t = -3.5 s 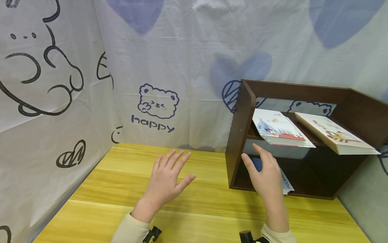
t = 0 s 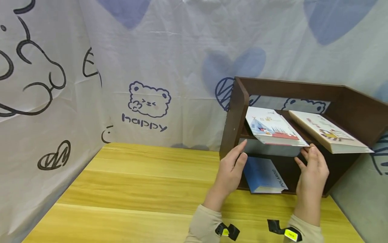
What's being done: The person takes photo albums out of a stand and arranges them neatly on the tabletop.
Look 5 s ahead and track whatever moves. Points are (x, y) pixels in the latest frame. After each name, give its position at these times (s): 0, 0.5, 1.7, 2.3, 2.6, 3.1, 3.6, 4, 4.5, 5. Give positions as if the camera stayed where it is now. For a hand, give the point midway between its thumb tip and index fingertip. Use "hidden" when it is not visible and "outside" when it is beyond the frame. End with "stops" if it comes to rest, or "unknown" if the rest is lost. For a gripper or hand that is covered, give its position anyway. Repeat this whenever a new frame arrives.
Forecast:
white photo album with blue tent illustration: (274, 126) (274, 126) (275, 127) (276, 131) (276, 130) (276, 131) (277, 130) (277, 131) (277, 130) (275, 136)
right hand: (303, 143) (303, 143) (307, 145) (308, 148) (306, 147) (303, 149) (299, 150) (298, 153) (299, 154) (299, 157)

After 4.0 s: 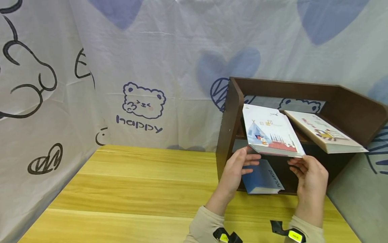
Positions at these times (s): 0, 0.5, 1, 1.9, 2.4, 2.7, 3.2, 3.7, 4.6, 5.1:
white photo album with blue tent illustration: (272, 131) (272, 131) (271, 137) (270, 137) (270, 139) (270, 139) (272, 138) (272, 138) (271, 139) (268, 140)
left hand: (246, 146) (249, 151) (249, 152) (248, 152) (248, 154) (248, 154) (249, 153) (248, 153) (247, 155) (242, 156)
right hand: (294, 153) (294, 155) (294, 157) (284, 157) (282, 159) (282, 160) (283, 162) (283, 162) (282, 163) (278, 162)

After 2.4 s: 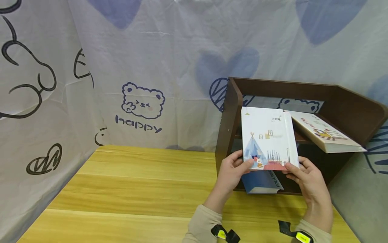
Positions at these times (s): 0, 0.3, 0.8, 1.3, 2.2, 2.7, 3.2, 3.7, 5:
white photo album with blue tent illustration: (269, 138) (269, 138) (271, 137) (271, 137) (270, 138) (267, 139) (263, 138) (259, 138) (235, 137)
left hand: (248, 153) (247, 153) (248, 153) (247, 153) (246, 155) (241, 156) (237, 157) (234, 158) (211, 158)
right hand: (281, 159) (281, 160) (282, 161) (282, 162) (281, 163) (277, 162) (274, 161) (271, 160) (251, 156)

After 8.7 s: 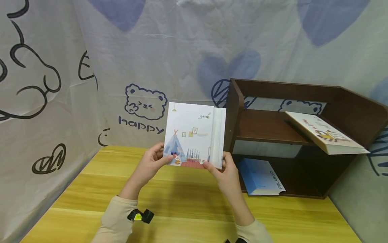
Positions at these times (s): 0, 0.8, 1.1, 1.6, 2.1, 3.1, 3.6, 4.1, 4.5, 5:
white photo album with blue tent illustration: (195, 136) (193, 138) (193, 139) (192, 141) (189, 143) (186, 147) (183, 149) (180, 149) (176, 149) (172, 150)
left hand: (173, 149) (172, 149) (172, 150) (172, 151) (170, 152) (167, 155) (165, 156) (161, 156) (157, 156) (154, 156)
right hand: (207, 157) (205, 158) (204, 159) (203, 160) (200, 162) (195, 166) (192, 168) (189, 167) (185, 167) (182, 166)

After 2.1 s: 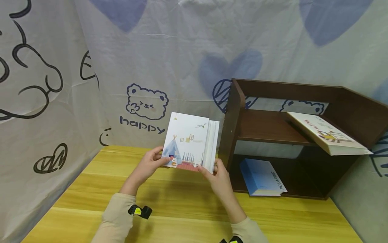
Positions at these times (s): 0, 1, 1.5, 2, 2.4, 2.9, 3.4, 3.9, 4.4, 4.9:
white photo album with blue tent illustration: (190, 143) (187, 147) (184, 149) (181, 149) (177, 149) (173, 150) (169, 151) (166, 152) (162, 153) (158, 154)
left hand: (171, 152) (168, 155) (166, 156) (162, 156) (158, 156) (155, 156) (152, 157) (149, 158) (145, 159) (141, 159)
right hand: (201, 162) (196, 166) (193, 168) (190, 167) (187, 167) (183, 167) (179, 167) (176, 167) (171, 166) (168, 167)

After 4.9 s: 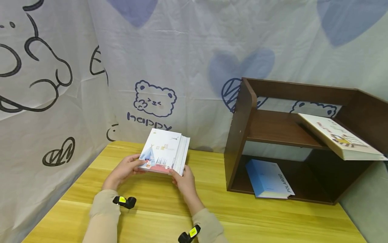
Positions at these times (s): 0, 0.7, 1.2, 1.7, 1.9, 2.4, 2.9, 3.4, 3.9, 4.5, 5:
white photo album with blue tent illustration: (164, 152) (160, 152) (157, 155) (153, 156) (152, 156) (148, 157) (145, 157) (141, 158) (137, 159) stops
left hand: (147, 156) (143, 157) (141, 159) (137, 160) (136, 160) (132, 160) (130, 161) (124, 161) (121, 161) (117, 159) (116, 159)
right hand: (174, 165) (173, 165) (171, 166) (170, 168) (169, 167) (168, 166) (166, 167) (165, 168) (163, 168) (161, 167) (159, 168)

